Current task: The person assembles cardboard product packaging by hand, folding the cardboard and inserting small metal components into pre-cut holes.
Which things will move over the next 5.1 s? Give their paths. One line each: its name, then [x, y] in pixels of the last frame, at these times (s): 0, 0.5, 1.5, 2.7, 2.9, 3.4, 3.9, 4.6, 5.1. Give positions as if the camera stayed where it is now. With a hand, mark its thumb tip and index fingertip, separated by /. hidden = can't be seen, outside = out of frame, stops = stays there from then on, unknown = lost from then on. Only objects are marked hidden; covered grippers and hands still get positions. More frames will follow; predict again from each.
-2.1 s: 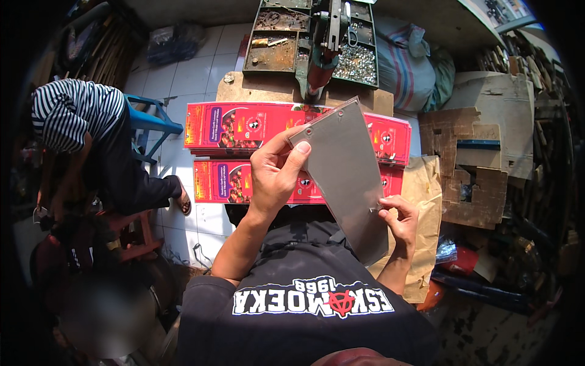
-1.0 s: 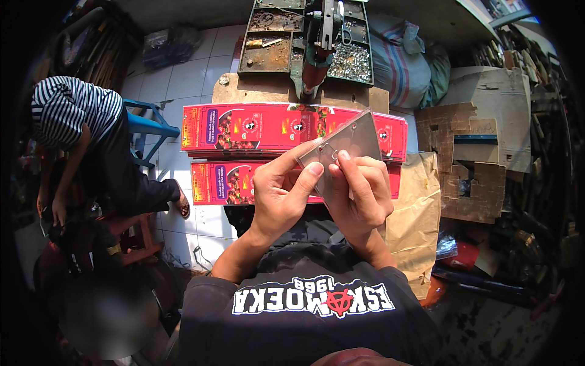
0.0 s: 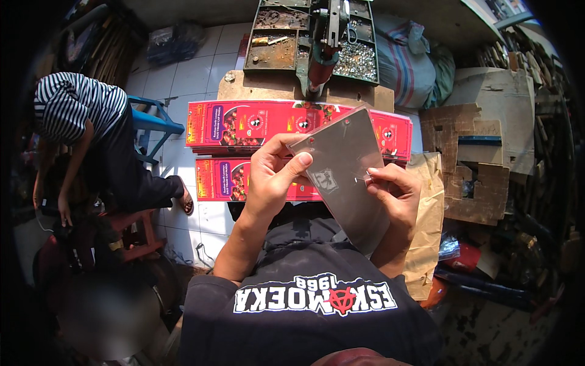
red printed cardboard strip with grey back: [347, 178] [342, 192] [344, 191] [329, 212] [326, 212] [326, 214] [322, 214] [335, 218] [328, 223]
small metal wire hook: [366, 176] [348, 186] [353, 179] [339, 172] [336, 173] [335, 174] [327, 171] [334, 205] [326, 213]
left hand: [307, 155]/[310, 137] [323, 177]/[327, 149] [303, 165]/[305, 134] [309, 203]/[314, 151] [308, 203]/[310, 148] [304, 209]/[314, 153] [301, 209]/[312, 152] [249, 205]/[298, 174] [283, 206]/[286, 206]
right hand: [368, 190]/[369, 170] [360, 187]/[350, 175] [358, 184]/[357, 166] [340, 178]/[349, 163] [337, 180]/[344, 167] [335, 179]/[343, 169] [331, 178]/[335, 169] [345, 211]/[343, 198] [339, 220]/[334, 208]

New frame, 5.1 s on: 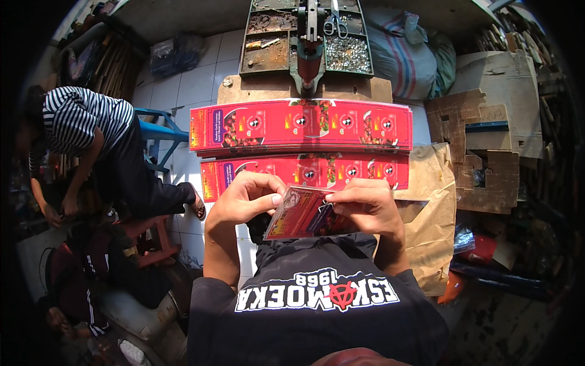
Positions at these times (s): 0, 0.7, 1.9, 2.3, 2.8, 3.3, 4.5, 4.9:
red printed cardboard strip with grey back: [329, 216] [325, 225] [309, 186] [297, 143] [306, 127] [301, 121] stops
red printed cardboard strip with grey back: [305, 173] [305, 173] [305, 173] [305, 173] [305, 173] [303, 178] [307, 183] [309, 186]
small metal wire hook: [324, 205] [324, 214] hidden [409, 146] hidden hidden hidden hidden
left hand: [280, 200]/[284, 199] [280, 216]/[280, 213] [275, 192]/[285, 175] [219, 152]/[232, 145] [237, 155]/[236, 152] [199, 180]/[195, 177] [204, 196]/[205, 185] [200, 195]/[198, 174]
right hand: [338, 211]/[331, 198] [339, 217]/[330, 207] [296, 166]/[281, 152] [410, 152]/[417, 140] [385, 149]/[387, 143] [408, 163]/[410, 157] [441, 180]/[446, 174] [443, 186]/[446, 183]

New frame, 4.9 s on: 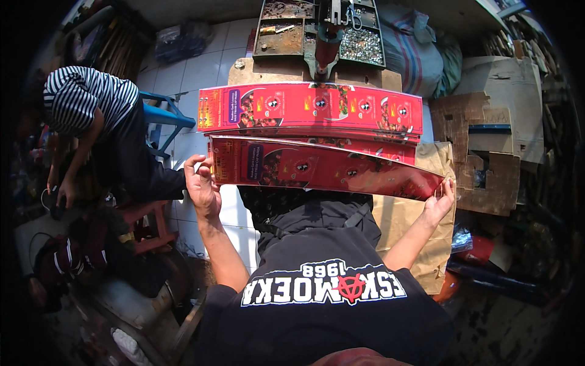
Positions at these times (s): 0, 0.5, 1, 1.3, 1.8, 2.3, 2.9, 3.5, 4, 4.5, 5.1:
red printed cardboard strip with grey back: [322, 167] [333, 166] [352, 196] [350, 192] [346, 192] [345, 190] [336, 183] [338, 181] [352, 167] [355, 163] [355, 163]
small metal wire hook: hidden hidden hidden [349, 171] [346, 149] [350, 145] [348, 147] [347, 148] [362, 137] [338, 153] hidden
left hand: [207, 174]/[205, 153] [244, 155]/[236, 124] [303, 165]/[306, 133] [300, 158]/[298, 131] [322, 169]/[319, 132] [326, 171]/[322, 131] [324, 174]/[320, 134] [326, 168]/[325, 134] [327, 159]/[326, 135] [329, 163]/[324, 133] [328, 162]/[321, 129]
right hand: [447, 182]/[450, 179] [444, 198]/[447, 196] [384, 171]/[384, 163] [361, 180]/[358, 173] [348, 156]/[355, 134] [349, 152]/[356, 133] [346, 159]/[342, 139] [348, 151]/[353, 133] [363, 142]/[368, 122] [338, 158]/[342, 140] [340, 161]/[342, 144]

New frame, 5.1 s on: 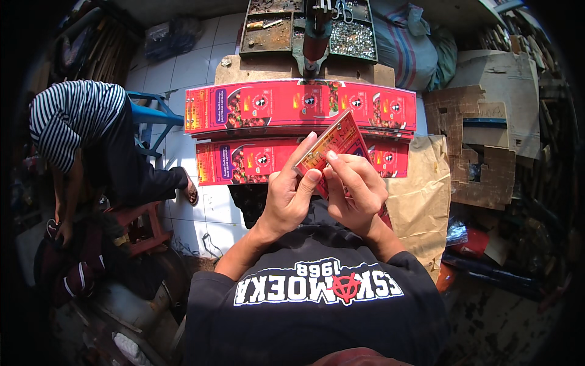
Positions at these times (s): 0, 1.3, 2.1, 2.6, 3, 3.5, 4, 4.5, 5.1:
small metal wire hook: hidden hidden [363, 164] [356, 164] [351, 167] [359, 161] [357, 163] [358, 164] [350, 171]
left hand: [318, 170]/[310, 134] [313, 166]/[307, 133] [298, 160]/[301, 136] [300, 150]/[300, 136] [301, 154]/[295, 142] [270, 138]/[285, 125] [283, 146]/[290, 128] [284, 144]/[294, 125] [277, 132]/[287, 123]
right hand: [331, 169]/[332, 153] [326, 165]/[325, 151] [368, 175]/[365, 155] [363, 176]/[360, 156] [363, 177]/[358, 159] [367, 172]/[364, 152] [368, 174]/[365, 154] [368, 175]/[366, 154] [360, 181]/[356, 161]

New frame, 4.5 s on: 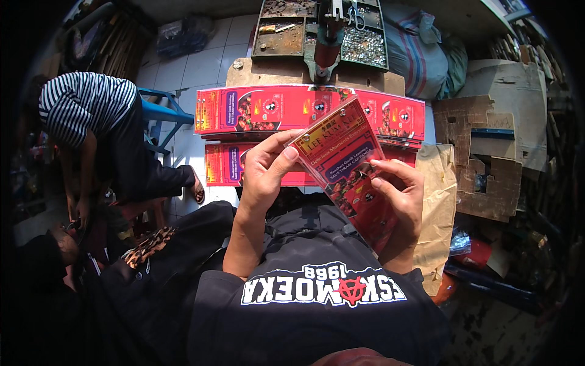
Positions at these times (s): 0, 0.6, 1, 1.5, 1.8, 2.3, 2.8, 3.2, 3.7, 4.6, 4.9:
red printed cardboard strip with grey back: [358, 181] [349, 180] [328, 183] [320, 208] [311, 211] [310, 209] [310, 210] [310, 213] [309, 211] [312, 217] [308, 216]
small metal wire hook: [365, 171] [357, 178] [387, 166] [336, 159] [326, 159] [325, 163] [318, 165] [316, 175] [321, 167] [316, 171] [319, 179]
left hand: [293, 148]/[303, 130] [287, 136]/[297, 127] [292, 123]/[307, 129] [286, 148]/[321, 137] [264, 177]/[322, 147] [274, 168]/[325, 150] [276, 169]/[323, 152] [287, 166]/[324, 153] [289, 169]/[318, 159] [274, 176]/[323, 160] [280, 172]/[321, 163]
right hand: [374, 182]/[373, 162] [366, 188]/[363, 168] [381, 187]/[386, 161] [343, 173]/[352, 154] [339, 174]/[342, 158] [336, 176]/[338, 161] [334, 176]/[332, 164] [336, 180]/[329, 158] [336, 175]/[332, 157] [331, 183]/[328, 169] [329, 187]/[333, 175]

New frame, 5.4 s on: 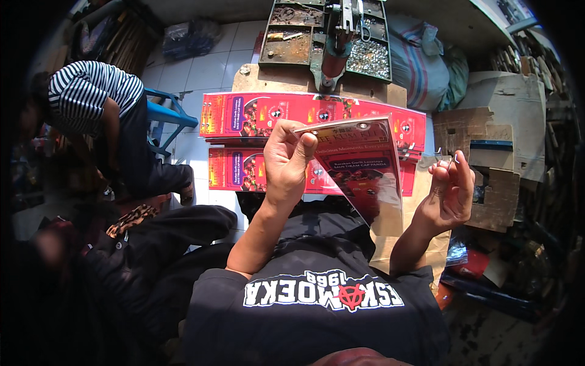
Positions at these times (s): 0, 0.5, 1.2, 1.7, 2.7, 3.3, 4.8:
red printed cardboard strip with grey back: [366, 178] [358, 147] [358, 144] [353, 149] [347, 156] [343, 162] [323, 123]
small metal wire hook: [440, 157] [342, 146] [340, 152] [340, 151] [341, 150] [342, 144] hidden
left hand: [305, 139]/[304, 135] [329, 153]/[319, 123] [335, 162]/[327, 128] [318, 156]/[324, 136] [307, 155]/[303, 143] [310, 143]/[306, 119] [205, 133]/[202, 124]
right hand: [433, 167]/[455, 153] [345, 155]/[352, 141] [343, 158]/[349, 145] [342, 162]/[348, 151] [340, 159]/[352, 145] [339, 152]/[359, 128] [428, 141]/[436, 133]

